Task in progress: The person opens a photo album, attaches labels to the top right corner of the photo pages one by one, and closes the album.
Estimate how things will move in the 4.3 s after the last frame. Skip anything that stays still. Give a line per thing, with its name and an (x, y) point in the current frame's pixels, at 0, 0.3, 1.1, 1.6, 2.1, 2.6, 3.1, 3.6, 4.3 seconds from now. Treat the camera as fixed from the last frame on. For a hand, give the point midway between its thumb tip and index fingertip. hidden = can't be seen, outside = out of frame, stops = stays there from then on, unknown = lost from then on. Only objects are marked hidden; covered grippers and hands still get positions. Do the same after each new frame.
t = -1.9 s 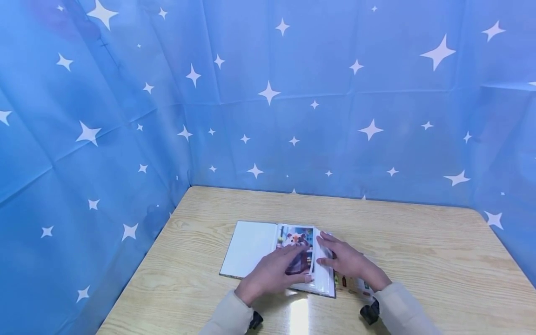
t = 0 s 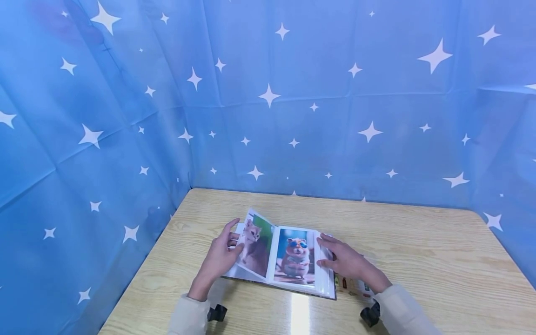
left hand: (248, 232) (244, 235) (241, 243) (242, 246) (244, 247) (267, 245) (298, 249) (321, 255) (345, 254)
right hand: (324, 250) (324, 250) (325, 250) (328, 247) (333, 243) (335, 240) (337, 239) (344, 235) (353, 234)

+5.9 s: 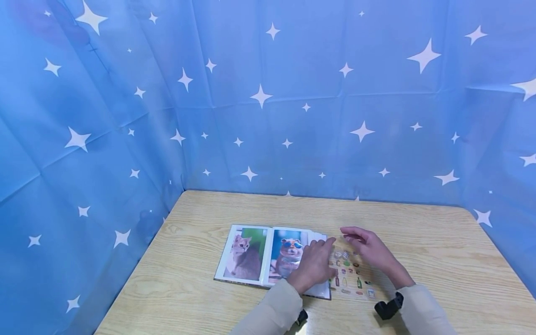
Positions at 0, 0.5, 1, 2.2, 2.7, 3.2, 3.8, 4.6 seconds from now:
clear sticker sheet: (349, 271) (351, 270) (349, 269) (340, 271) (334, 273) stops
left hand: (343, 257) (345, 258) (344, 260) (337, 249) stops
right hand: (351, 234) (353, 233) (356, 230) (347, 242) (341, 249) stops

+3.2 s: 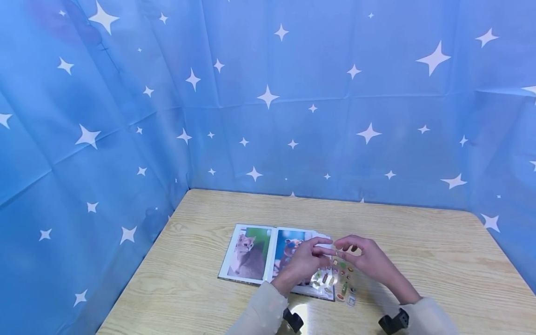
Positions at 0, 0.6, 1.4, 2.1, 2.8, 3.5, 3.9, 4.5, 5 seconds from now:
right hand: (342, 253) (342, 253) (345, 251) (346, 248) (347, 251) (348, 257) (348, 252) (352, 249) (355, 247)

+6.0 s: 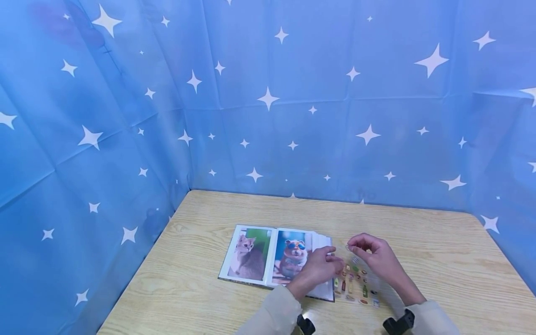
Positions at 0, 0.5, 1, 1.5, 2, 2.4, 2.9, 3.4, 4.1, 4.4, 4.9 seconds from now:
small label sticker: (349, 248) (349, 249) (348, 249) (342, 247) (330, 241) (317, 237) (291, 234) (273, 229) (267, 229) stops
left hand: (348, 257) (348, 257) (346, 251) (329, 247) (309, 248) (290, 251) (275, 255) stops
right hand: (356, 246) (355, 248) (354, 247) (349, 245) (337, 241) (324, 236) (298, 234) (280, 228) (272, 228) stops

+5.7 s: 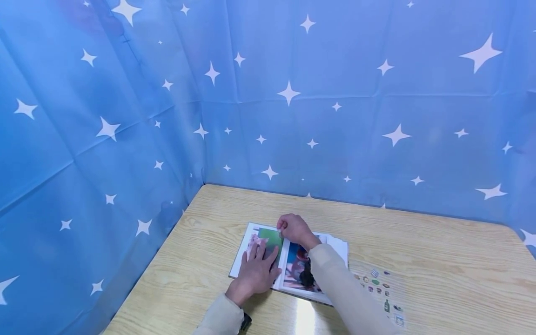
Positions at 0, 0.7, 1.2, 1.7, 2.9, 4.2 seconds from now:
right hand: (286, 233) (287, 232) (287, 232) (289, 232) (301, 225) (347, 231)

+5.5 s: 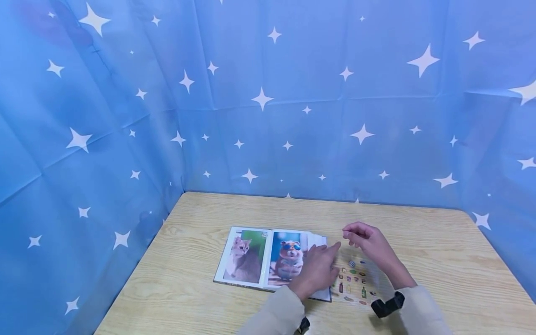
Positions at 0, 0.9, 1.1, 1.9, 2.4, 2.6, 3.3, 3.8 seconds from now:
clear sticker sheet: (353, 276) (356, 281) (356, 281) (353, 280) (346, 280) (344, 278) (337, 280) (333, 282)
right hand: (352, 232) (359, 232) (361, 233) (363, 235) (359, 246) (358, 247) (355, 255) (352, 257)

